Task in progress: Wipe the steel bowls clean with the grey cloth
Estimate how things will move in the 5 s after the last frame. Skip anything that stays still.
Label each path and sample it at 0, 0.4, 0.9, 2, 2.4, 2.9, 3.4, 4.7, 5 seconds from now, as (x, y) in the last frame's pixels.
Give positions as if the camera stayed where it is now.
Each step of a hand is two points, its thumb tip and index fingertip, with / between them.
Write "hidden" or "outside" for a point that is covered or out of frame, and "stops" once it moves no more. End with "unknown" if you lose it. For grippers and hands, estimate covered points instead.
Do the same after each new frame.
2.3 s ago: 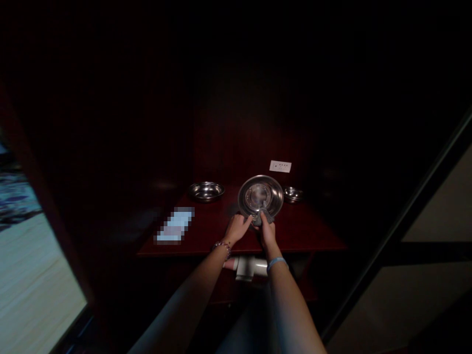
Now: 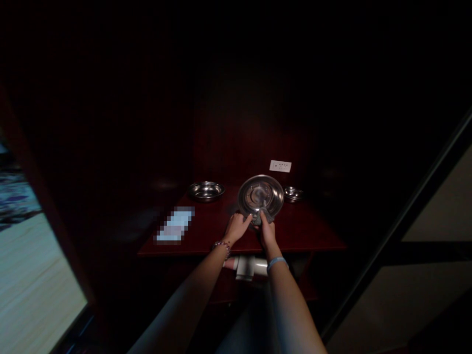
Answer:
left hand: (252, 216)/(251, 219) (251, 215)/(250, 219) (250, 215)/(250, 219) (245, 209)/(245, 218) (246, 209)/(246, 217) (254, 217)/(251, 219) (250, 214)/(249, 219) (253, 215)/(251, 219) (248, 212)/(247, 220)

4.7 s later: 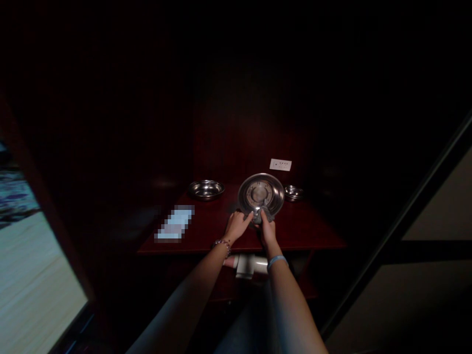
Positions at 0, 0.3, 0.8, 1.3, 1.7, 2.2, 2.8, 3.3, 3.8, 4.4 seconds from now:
left hand: (253, 214)/(251, 218) (248, 210)/(247, 218) (246, 209)/(246, 218) (246, 209)/(246, 216) (251, 213)/(248, 217) (245, 208)/(245, 216) (243, 207)/(244, 216) (251, 213)/(248, 213) (249, 211)/(248, 216) (245, 208)/(244, 216)

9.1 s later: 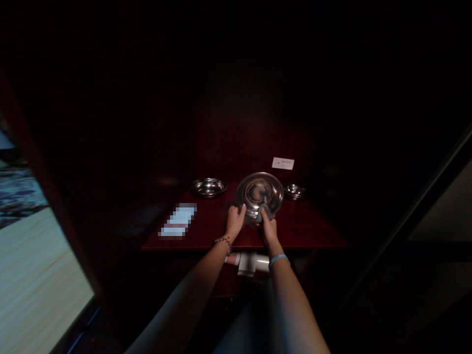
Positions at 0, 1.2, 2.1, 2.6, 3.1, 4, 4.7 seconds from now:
round steel bowl: (260, 197) (259, 197) (260, 197) (258, 197) (254, 184) stops
grey cloth: (264, 214) (264, 215) (264, 216) (262, 216) (259, 200) (256, 202) (255, 202)
left hand: (244, 205)/(245, 212) (248, 208)/(249, 211) (254, 213)/(253, 207) (250, 214)/(252, 209) (248, 196)/(252, 195) stops
right hand: (262, 210)/(260, 208) (262, 210)/(259, 209) (263, 211)/(261, 209) (260, 211)/(258, 212) (257, 194)/(255, 196) (256, 195)/(254, 196) (252, 198)/(249, 199)

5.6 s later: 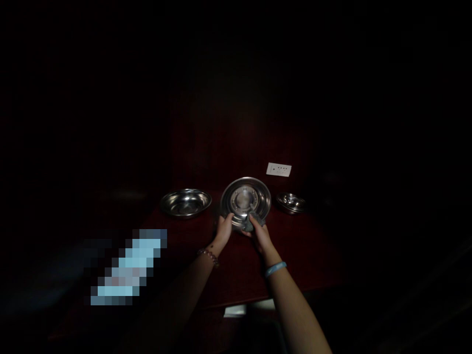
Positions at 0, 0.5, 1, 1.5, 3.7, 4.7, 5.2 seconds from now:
left hand: (233, 213)/(234, 211) (246, 217)/(245, 212) stops

